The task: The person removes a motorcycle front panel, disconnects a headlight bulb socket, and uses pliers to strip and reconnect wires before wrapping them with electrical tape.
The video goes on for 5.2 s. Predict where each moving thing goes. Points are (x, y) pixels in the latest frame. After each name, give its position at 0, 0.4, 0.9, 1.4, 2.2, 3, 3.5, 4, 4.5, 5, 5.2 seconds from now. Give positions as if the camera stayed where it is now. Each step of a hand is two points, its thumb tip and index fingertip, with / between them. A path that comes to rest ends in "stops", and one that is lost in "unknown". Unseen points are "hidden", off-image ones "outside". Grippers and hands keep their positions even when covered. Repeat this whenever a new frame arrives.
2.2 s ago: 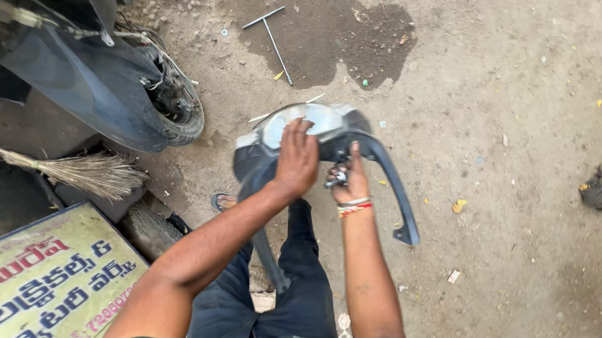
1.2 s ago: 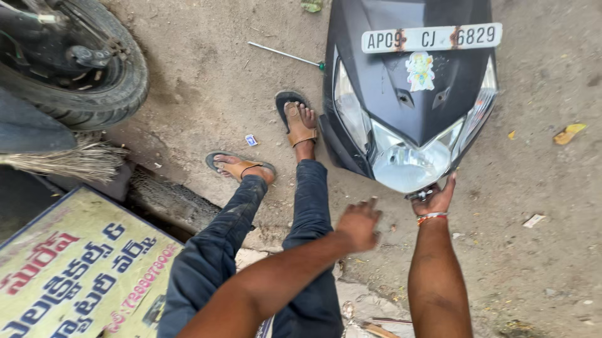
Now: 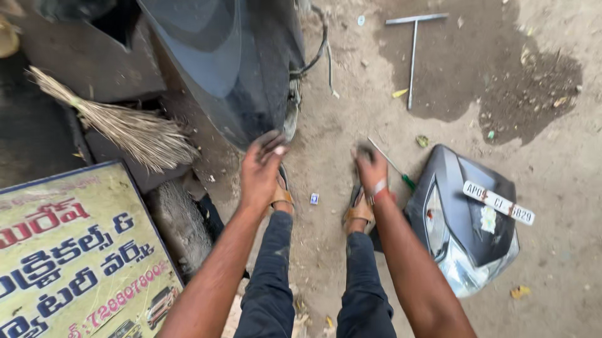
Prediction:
headlight bulb: (364, 152) (335, 70) (381, 201) outside hidden hidden hidden hidden hidden hidden hidden
wiring harness with bulb socket: (323, 42) (326, 55) (354, 158) hidden hidden hidden hidden hidden hidden hidden hidden
left hand: (282, 149)/(278, 133) (295, 143)/(290, 128) (343, 207)/(347, 186) outside unknown
right hand: (355, 155)/(359, 149) (325, 66)/(325, 67) (370, 171)/(367, 176) outside unknown

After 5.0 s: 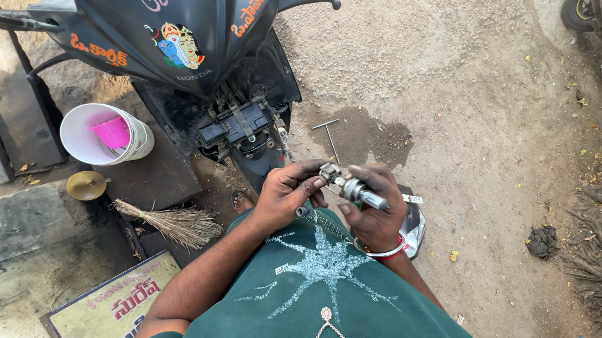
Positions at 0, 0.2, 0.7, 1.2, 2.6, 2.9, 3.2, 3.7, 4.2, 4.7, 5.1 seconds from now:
headlight bulb: (360, 192) (359, 191) (365, 195) (362, 203) (349, 151) (355, 156) (315, 171) (289, 160) (293, 171) (294, 168) (316, 175)
wiring harness with bulb socket: (327, 177) (331, 176) (334, 179) (336, 187) (317, 193) (315, 182) (279, 182) (254, 176) (261, 189) (259, 185) (283, 185)
scooter handlebar with stickered cowl: (176, 39) (176, 39) (176, 39) (176, 39) (176, 39) (201, 42) (215, 47) (198, 40) (200, 44) (196, 42) (179, 29)
left hand: (321, 183)/(331, 164) (323, 181)/(329, 170) (327, 186)/(333, 172) (330, 195)/(335, 182) (152, 111)/(140, 103) (35, 28)/(37, 28) (75, 1)/outside outside outside/(63, 2) outside (145, 90)/(142, 83)
right hand: (340, 202)/(357, 170) (336, 201)/(357, 167) (341, 199)/(363, 173) (341, 209)/(360, 178) (347, 152)/(341, 144) (360, 145)/(345, 146) (321, 168)/(314, 167) (291, 158)/(284, 160) (296, 171)/(287, 170) (292, 168)/(287, 169) (318, 169)/(312, 168)

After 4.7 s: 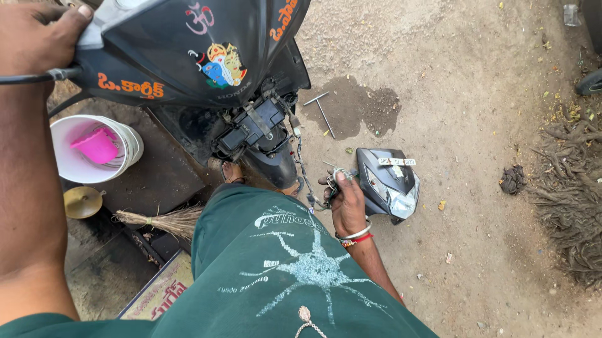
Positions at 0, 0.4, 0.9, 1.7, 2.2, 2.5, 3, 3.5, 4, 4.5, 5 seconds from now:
headlight bulb: (342, 175) (355, 173) (357, 166) (333, 127) (327, 128) (324, 129) (323, 130) (324, 139) hidden hidden hidden
wiring harness with bulb socket: (310, 195) (325, 188) (319, 169) (318, 127) (327, 116) (327, 118) (326, 119) (322, 147) (320, 129) (331, 151) (334, 142)
white plastic wire connector: (297, 131) (297, 131) (292, 130) (301, 123) (308, 121) (307, 121) (308, 123) (303, 125) (305, 123) (299, 119) (301, 120)
left hand: (84, 14)/(83, 19) (184, 120)/(175, 111) (297, 124)/(290, 129) (299, 114)/(298, 118) (307, 112)/(305, 119) (309, 113)/(305, 120) (309, 114)/(306, 120) (302, 114)/(303, 119) (301, 114)/(305, 118) (297, 113)/(299, 112) (299, 113)/(301, 114)
right hand: (342, 175)/(334, 175) (357, 167)/(349, 167) (361, 157)/(344, 152) (329, 128)/(333, 119) (322, 127)/(330, 118) (319, 127)/(328, 122) (318, 128)/(326, 124) (331, 133)/(333, 131) (314, 126)/(317, 126) (333, 152)/(326, 152) (339, 143)/(327, 143)

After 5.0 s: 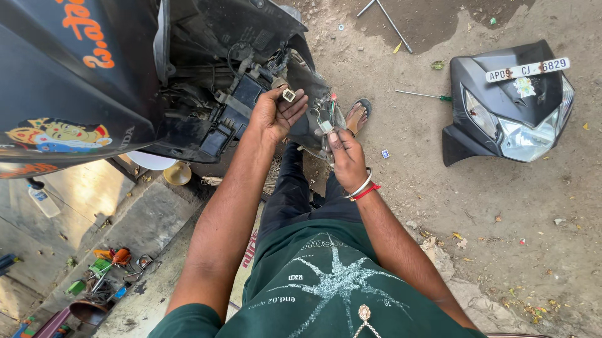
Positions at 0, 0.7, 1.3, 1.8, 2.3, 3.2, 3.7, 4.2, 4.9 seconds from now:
wiring harness with bulb socket: (326, 133) (322, 162) (322, 160) (322, 158) (321, 141) (316, 125) (311, 119) (309, 111) (310, 109)
white plastic wire connector: (289, 95) (290, 99) (289, 99) (284, 99) (278, 97) (280, 86) (278, 88) (282, 89) (288, 89)
left hand: (281, 88)/(288, 85) (283, 89)/(291, 91) (300, 103)/(289, 91) (299, 101)/(287, 95) (293, 98)/(281, 99) (277, 81)/(283, 89) (273, 83)/(281, 89) (276, 84)/(289, 90) (283, 89)/(290, 90)
right hand: (332, 135)/(318, 135) (358, 146)/(349, 166) (355, 149)/(345, 166) (350, 145)/(336, 143) (331, 145)/(331, 132) (317, 112)/(321, 113) (310, 109)/(315, 113) (309, 112)/(309, 108) (316, 109)/(310, 102)

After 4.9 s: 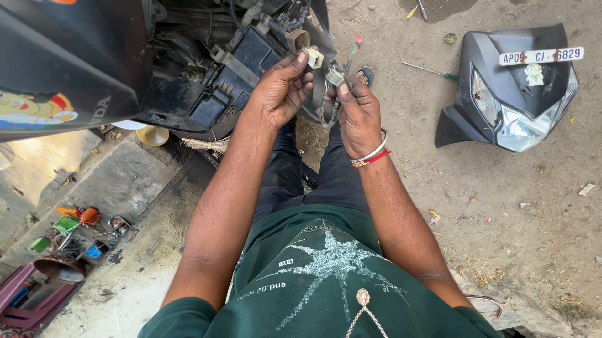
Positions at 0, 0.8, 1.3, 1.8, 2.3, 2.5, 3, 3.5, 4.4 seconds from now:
headlight bulb: hidden hidden hidden hidden hidden hidden hidden (360, 240) (369, 265)
wiring harness with bulb socket: (334, 84) (330, 75) (332, 73) (333, 73) (328, 71) (329, 68) (331, 129) (274, 213) (279, 214)
white plastic wire connector: (314, 58) (315, 58) (316, 58) (316, 62) (316, 60) (318, 57) (322, 46) (313, 39) (313, 39)
left hand: (303, 55)/(310, 56) (305, 57)/(313, 56) (306, 57)/(314, 55) (308, 59)/(316, 58) (309, 59)/(321, 60) (310, 57)/(321, 57) (317, 167)/(325, 157) (234, 177)/(259, 188) (222, 160)/(239, 154)
right hand: (343, 87)/(334, 76) (331, 81)/(336, 80) (330, 75)/(335, 78) (327, 76)/(334, 78) (322, 73)/(332, 80) (324, 74)/(332, 78) (324, 57)/(322, 65) (350, 159)/(324, 149) (339, 276)/(345, 248)

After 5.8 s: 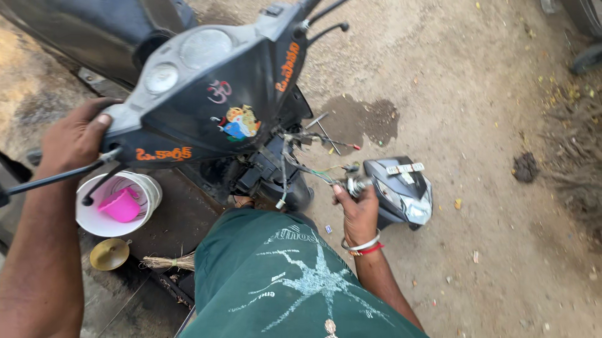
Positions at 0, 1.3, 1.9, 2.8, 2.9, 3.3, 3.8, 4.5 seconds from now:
headlight bulb: (357, 186) (347, 155) (393, 161) (388, 177) (387, 178) (389, 177) (383, 168) (382, 181)
wiring harness with bulb socket: (301, 166) (301, 171) (332, 173) (333, 184) (332, 185) (335, 185) (331, 177) (332, 187)
scooter handlebar with stickered cowl: (226, 105) (223, 105) (229, 105) (224, 101) (226, 104) (231, 99) (201, 108) (200, 105)
left hand: (103, 119)/(107, 103) (99, 110)/(93, 101) (300, 50)/outside (305, 46)/(273, 11) (305, 49)/(274, 0) (280, 124)/(274, 102) (75, 141)/(76, 137) (66, 129)/(72, 145)
right hand: (336, 188)/(347, 182) (339, 178)/(345, 166) (382, 182)/(389, 173) (376, 196)/(381, 190) (376, 197)/(381, 191) (378, 196)/(384, 187) (374, 189)/(379, 182) (372, 200)/(377, 193)

